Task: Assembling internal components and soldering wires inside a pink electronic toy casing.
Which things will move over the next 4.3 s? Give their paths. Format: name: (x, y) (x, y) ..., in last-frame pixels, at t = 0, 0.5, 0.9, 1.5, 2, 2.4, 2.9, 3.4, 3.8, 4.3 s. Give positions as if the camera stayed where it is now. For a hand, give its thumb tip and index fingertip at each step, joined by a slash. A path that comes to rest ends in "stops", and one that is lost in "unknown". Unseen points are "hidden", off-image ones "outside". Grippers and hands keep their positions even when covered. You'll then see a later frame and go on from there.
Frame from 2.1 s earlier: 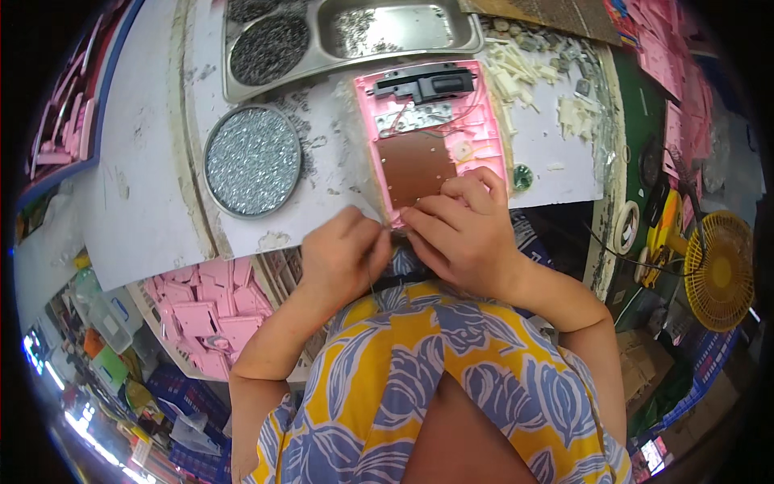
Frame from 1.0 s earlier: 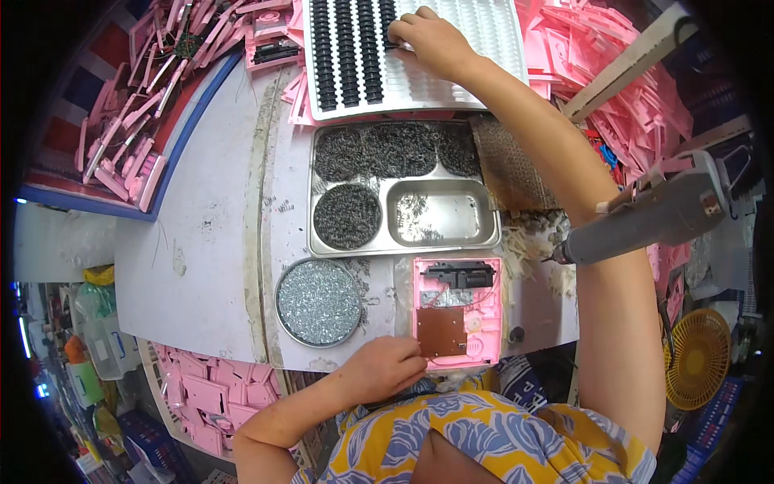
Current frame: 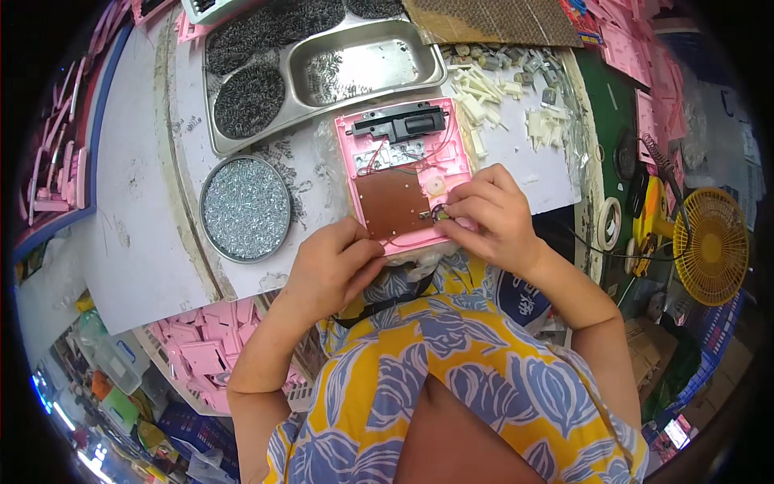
white plastic latch with stem: hidden (499, 114) (529, 103) (523, 121) (523, 120) (505, 192) (475, 216) (501, 225) (510, 176) (503, 227)
left hand: (378, 263)/(376, 253) (358, 216)/(356, 201) (347, 62)/(341, 53) (349, 45)/(337, 41) (400, 62)/(399, 51) (437, 205)/(448, 194) (431, 211)/(451, 218) (462, 236)/(454, 238) (447, 206)/(443, 191) (466, 230)/(451, 247)
right hand: (446, 225)/(455, 214) (486, 124)/(498, 106) (527, 111)/(530, 104) (516, 130)/(517, 120) (512, 129)/(512, 116) (503, 206)/(506, 173) (488, 236)/(482, 214) (503, 238)/(498, 212) (530, 176)/(518, 162) (508, 241)/(515, 221)

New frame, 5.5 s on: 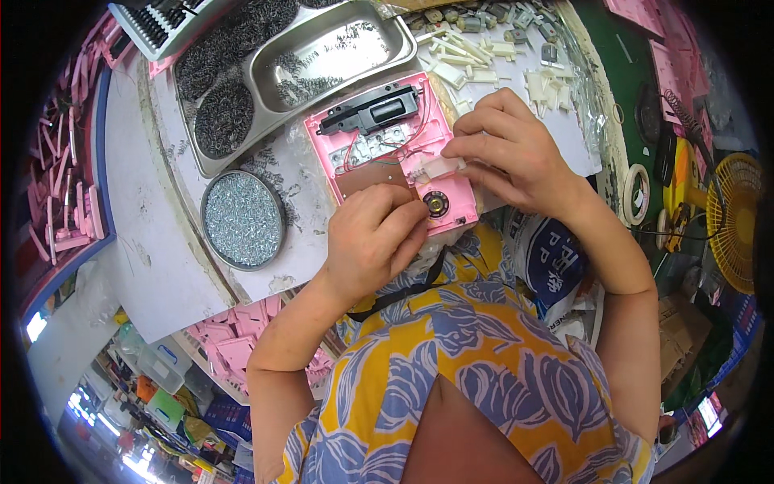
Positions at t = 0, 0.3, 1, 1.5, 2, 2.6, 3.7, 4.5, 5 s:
small silver motor: hidden hidden hidden (521, 42) (522, 200) (580, 142) (477, 219) (459, 229) (448, 239)
left hand: (419, 222)/(423, 209) (420, 223)/(423, 207) (413, 218)/(418, 200) (409, 203)/(402, 170) (511, 206)/(484, 208) outside (435, 237)/(426, 195) (438, 241)/(429, 209) (429, 247)/(425, 232)
right hand: (465, 172)/(454, 149) (469, 170)/(457, 152) (457, 186)/(440, 164) (521, 53)/(518, 27) (525, 212)/(528, 192) (581, 164)/(563, 113) (479, 241)/(462, 181) (462, 241)/(456, 203) (468, 245)/(452, 234)

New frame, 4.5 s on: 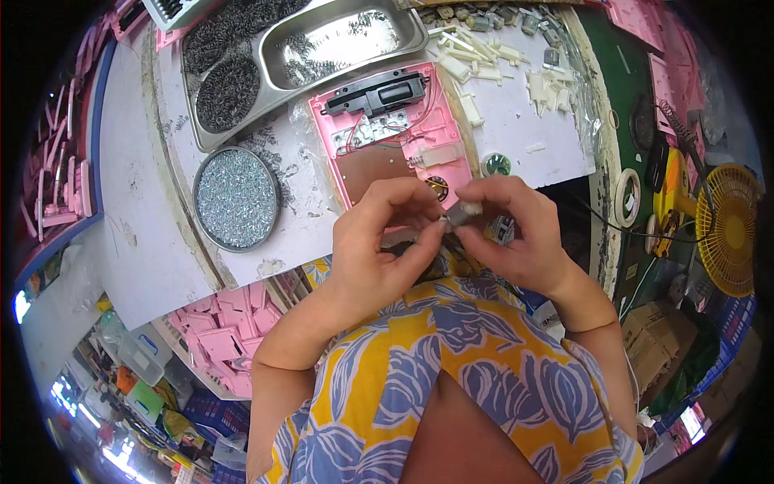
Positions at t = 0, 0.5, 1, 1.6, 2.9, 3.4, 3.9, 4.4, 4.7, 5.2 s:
small silver motor: (460, 214) (450, 223) (497, 160) (492, 168) hidden (433, 117) stops
black-handled soldering iron: (689, 145) (689, 145) (689, 145) (689, 145) (689, 145) (689, 145) (689, 145) (689, 145) (705, 220) (559, 174)
thin red wire: (381, 140) (381, 140) hidden hidden (399, 135) (388, 140) (449, 134) (416, 134) (422, 129) (433, 124)
left hand: (438, 227)/(431, 192) (428, 232)/(426, 215) (419, 131)/(408, 117) (422, 131)/(418, 123) (400, 150)/(393, 123) (348, 150)/(336, 136) (433, 143)/(440, 135) (406, 138)/(407, 127) (413, 139)/(409, 133) (422, 135)/(419, 124)
right hand: (461, 228)/(459, 189) (467, 232)/(454, 217) (500, 173)/(504, 150) (492, 176)/(504, 161) (424, 132)/(424, 124) (439, 137)/(438, 129) (464, 141)/(465, 133) (693, 174)/(689, 173) (712, 212)/(708, 206) (533, 178)/(545, 157)

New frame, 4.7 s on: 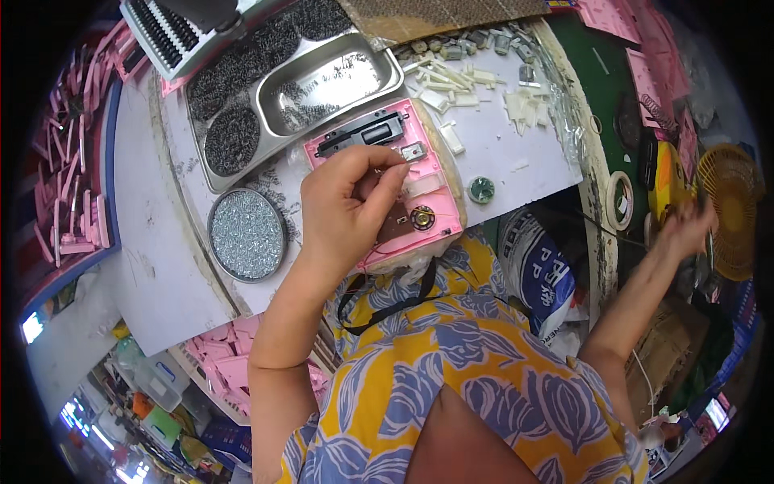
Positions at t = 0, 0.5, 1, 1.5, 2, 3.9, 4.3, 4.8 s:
black-handled soldering iron: (699, 208) (528, 187) (514, 185) (519, 176) (523, 164) (536, 173) (516, 156) (405, 125)
thin red wire: (405, 163) (416, 157) (419, 157) (417, 157) (420, 156) (397, 167) stops
thin green wire: (394, 131) (394, 131) (394, 131) (394, 131) (394, 131) (394, 131) (347, 174) (373, 157)
left hand: (398, 173)/(395, 167) (409, 167)/(404, 157) (411, 166)/(405, 160) (411, 165)/(404, 158) (409, 165)/(402, 158) (369, 195)/(343, 162) (343, 183)/(337, 175) (368, 166)/(373, 161)
right hand: (707, 198)/(702, 193) (513, 196)/(523, 174) (496, 197)/(508, 174) (510, 190)/(522, 167) (515, 179)/(528, 156) (541, 177)/(555, 157) (527, 167)/(538, 138) (381, 151)/(360, 93)

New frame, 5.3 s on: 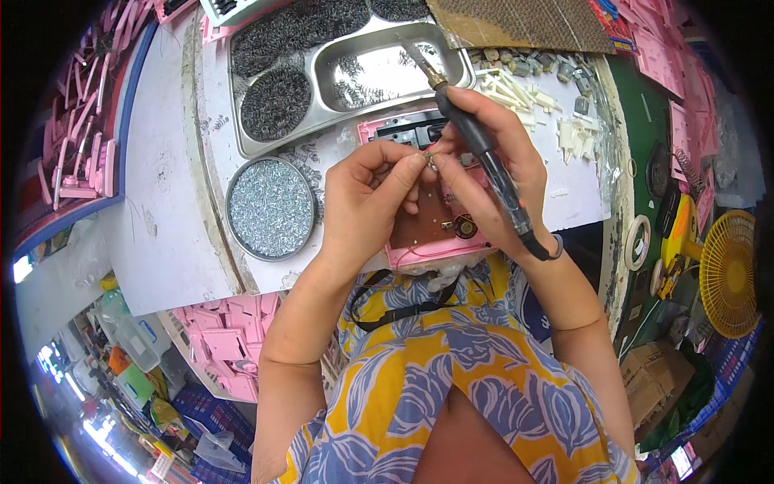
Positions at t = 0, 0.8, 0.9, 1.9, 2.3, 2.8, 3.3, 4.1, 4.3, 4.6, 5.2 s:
black-handled soldering iron: (474, 136) (542, 205) (538, 203) (536, 200) (531, 196) (537, 190) (558, 202) (612, 222) (600, 214) (579, 194) (541, 187)
thin red wire: (399, 155) (399, 155) (399, 155) (399, 155) (399, 155) (399, 155) (399, 155) (399, 155) (399, 155) (418, 150) (419, 152)
left hand: (418, 157)/(425, 160) (423, 157)/(414, 153) (422, 157)/(413, 153) (422, 158)/(413, 155) (422, 156)/(412, 153) (423, 155)/(414, 155) (422, 153)/(412, 153) (435, 186)/(426, 168) (406, 168)/(389, 151) (419, 159)/(407, 150) (419, 161)/(408, 154)
right hand: (442, 156)/(447, 95) (517, 211)/(526, 179) (512, 210)/(520, 179) (508, 203)/(513, 176) (502, 199)/(504, 174) (506, 193)/(512, 166) (537, 204)/(544, 176) (600, 224)/(612, 197) (588, 218)/(598, 189) (560, 200)/(569, 170) (509, 188)/(513, 163)

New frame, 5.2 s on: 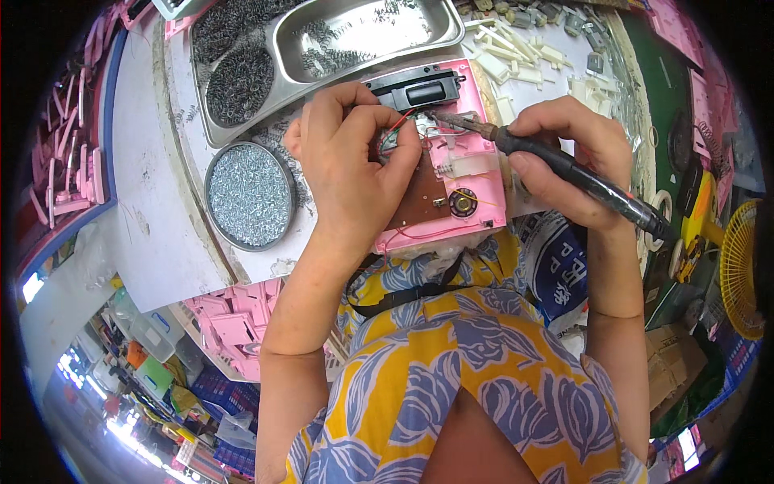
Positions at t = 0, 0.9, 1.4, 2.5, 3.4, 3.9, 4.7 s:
black-handled soldering iron: (551, 157) (561, 163) (590, 179) (597, 178) (600, 175) (599, 175) (589, 173)
right hand: (512, 158)/(515, 127) (528, 163)/(532, 131) (562, 178)/(571, 146) (569, 177)/(578, 145) (572, 174)/(580, 141) (569, 175)/(579, 140) (555, 171)/(564, 138)

